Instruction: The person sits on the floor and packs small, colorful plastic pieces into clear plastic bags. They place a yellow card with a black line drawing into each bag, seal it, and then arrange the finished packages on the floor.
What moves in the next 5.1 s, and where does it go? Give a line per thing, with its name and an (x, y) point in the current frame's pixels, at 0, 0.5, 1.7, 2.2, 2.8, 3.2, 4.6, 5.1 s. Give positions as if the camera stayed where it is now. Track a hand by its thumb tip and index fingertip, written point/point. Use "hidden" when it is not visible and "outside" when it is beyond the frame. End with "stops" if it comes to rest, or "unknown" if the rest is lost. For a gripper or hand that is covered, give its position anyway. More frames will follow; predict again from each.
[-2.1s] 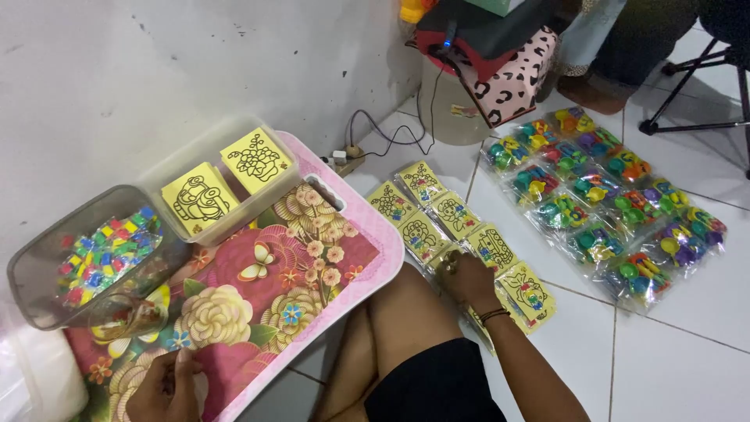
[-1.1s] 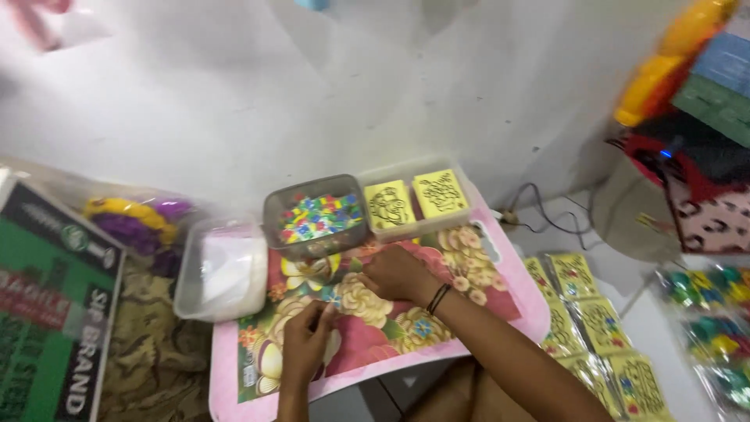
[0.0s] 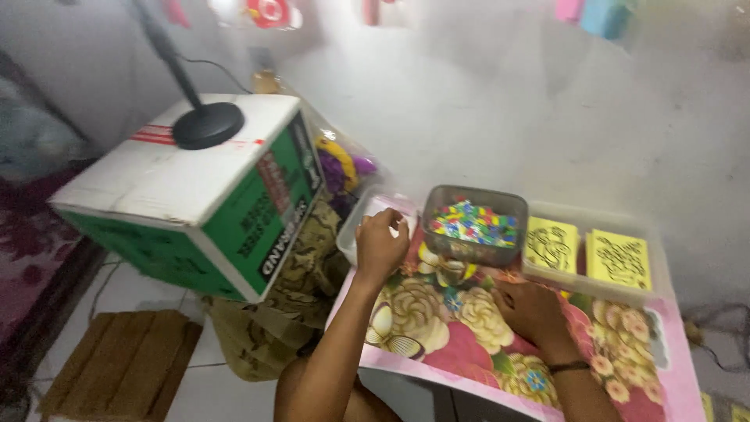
clear plastic bag: hidden (391, 222) (497, 324) (508, 315) (517, 310) (512, 312) (517, 307) (518, 309)
left hand: (404, 222)/(401, 224) (384, 233)/(379, 228) (500, 309)/(517, 316) (506, 311)/(522, 300) (507, 312)/(503, 316) (501, 302)/(494, 308) (497, 295)/(494, 306) (496, 294)/(496, 307)
right hand: (493, 293)/(509, 306) (500, 294)/(513, 303) (559, 281)/(527, 293) (542, 295)/(540, 299) (554, 289)/(549, 292) (553, 290)/(552, 295) (552, 292)/(546, 307) (565, 285)/(558, 309)

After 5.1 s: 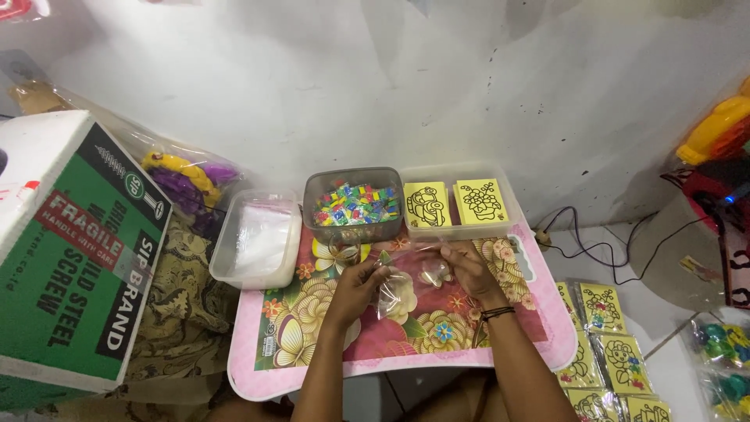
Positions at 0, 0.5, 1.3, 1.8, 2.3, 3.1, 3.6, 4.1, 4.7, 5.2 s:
clear plastic bag: (407, 277) (413, 277) (411, 261) (411, 261) (406, 265) (404, 275) (405, 272) (405, 273) (410, 276) (413, 275)
yellow card with flower drawing: (480, 200) (480, 200) (480, 200) (484, 181) (481, 207) (456, 246) (471, 249) (468, 257) (454, 270) (449, 272)
right hand: (436, 242)/(436, 265) (465, 242)/(445, 238) (465, 210)/(480, 203) (457, 203)/(464, 202) (484, 219)/(478, 215) (464, 253)/(484, 226) (485, 250)/(494, 229) (481, 249)/(488, 228) (467, 253)/(469, 230) (462, 258)/(467, 232)

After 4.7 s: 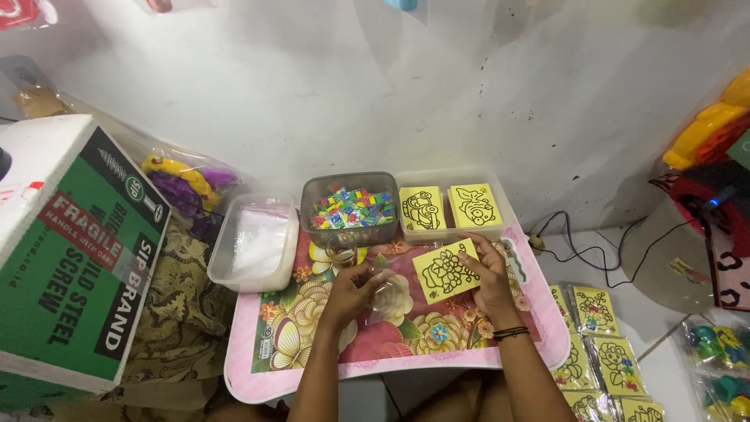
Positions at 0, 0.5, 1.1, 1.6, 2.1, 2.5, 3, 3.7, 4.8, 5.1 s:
clear plastic bag: (405, 279) (409, 278) (418, 274) (418, 270) (412, 277) (410, 273) (414, 281) (420, 278) (409, 270) (404, 270)
yellow card with flower drawing: (448, 270) (443, 271) (425, 268) (416, 269) (398, 279) (396, 275) (400, 281) (407, 281) (396, 273) (391, 273)
left hand: (387, 277)/(386, 285) (389, 277)/(389, 275) (393, 289)/(396, 285) (388, 281)/(387, 290) (390, 283)/(380, 296) (393, 286)/(377, 297) (396, 287)/(380, 297) (394, 285)/(382, 304) (386, 279)/(376, 297) (385, 280)/(374, 297)
right hand: (462, 256)/(463, 234) (457, 261)/(462, 236) (456, 257)/(457, 249) (453, 262)/(446, 251) (444, 269)/(435, 275) (439, 277)/(427, 272) (450, 267)/(439, 262) (437, 279)/(437, 278) (485, 244)/(465, 231) (492, 234)/(495, 225)

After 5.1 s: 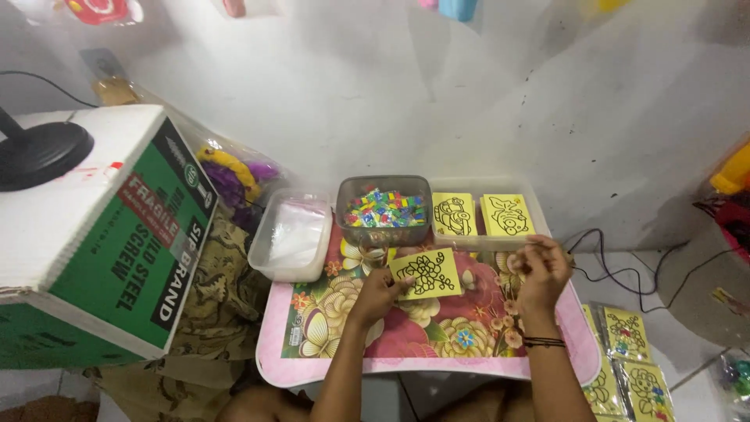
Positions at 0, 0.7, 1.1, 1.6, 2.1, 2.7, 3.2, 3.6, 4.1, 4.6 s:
clear plastic bag: (438, 272) (429, 273) (431, 273) (437, 273) (442, 275) (443, 278) (443, 277) (445, 277) (447, 281) (448, 290)
yellow card with flower drawing: (425, 274) (425, 273) (427, 274) (427, 274) (429, 275) (427, 279) (427, 277) (432, 278) (435, 282) (437, 290)
small packet of colorful pieces: hidden hidden hidden (419, 192) (497, 253) (494, 274) (489, 276) (476, 273) (451, 269) (429, 279)
right hand: (530, 244)/(533, 236) (384, 207)/(385, 211) (388, 218)/(392, 221) (416, 203)/(413, 178) (499, 258)/(506, 246) (497, 280)/(501, 253) (506, 279)/(509, 252) (482, 274)/(484, 247) (465, 277)/(472, 252) (441, 287)/(447, 280)

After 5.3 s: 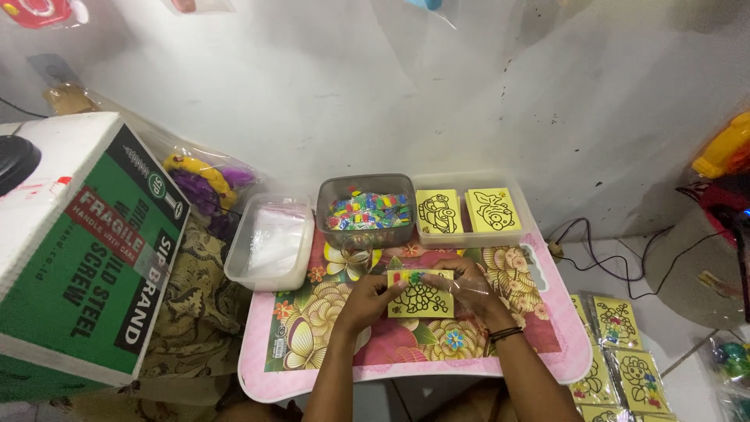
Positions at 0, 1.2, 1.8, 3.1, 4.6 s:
clear plastic bag: (431, 293) (430, 292) (428, 291) (412, 284) (407, 287)
left hand: (406, 285)/(387, 308) (401, 281)/(408, 287) (398, 277)/(406, 283) (394, 274)/(396, 289) (392, 277)/(379, 298)
right hand: (422, 278)/(427, 282) (424, 283)/(426, 282) (425, 284)/(425, 275) (406, 239)/(398, 236) (366, 252)/(363, 255)

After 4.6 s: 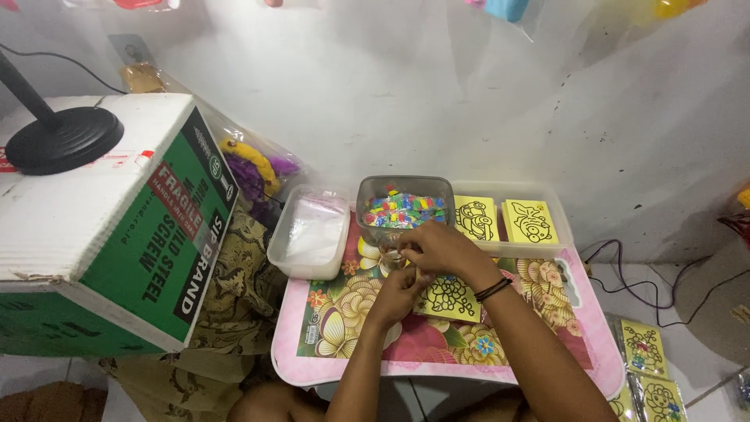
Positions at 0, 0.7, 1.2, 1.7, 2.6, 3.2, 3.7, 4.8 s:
left hand: (430, 279)/(416, 299) (428, 278)/(431, 288) stops
right hand: (407, 252)/(403, 254) (442, 235)/(437, 232) (512, 274)/(512, 272) (505, 279)/(502, 271) (520, 272)/(519, 271) (517, 273)/(515, 272) (519, 271)/(516, 270) (533, 268)/(531, 264)

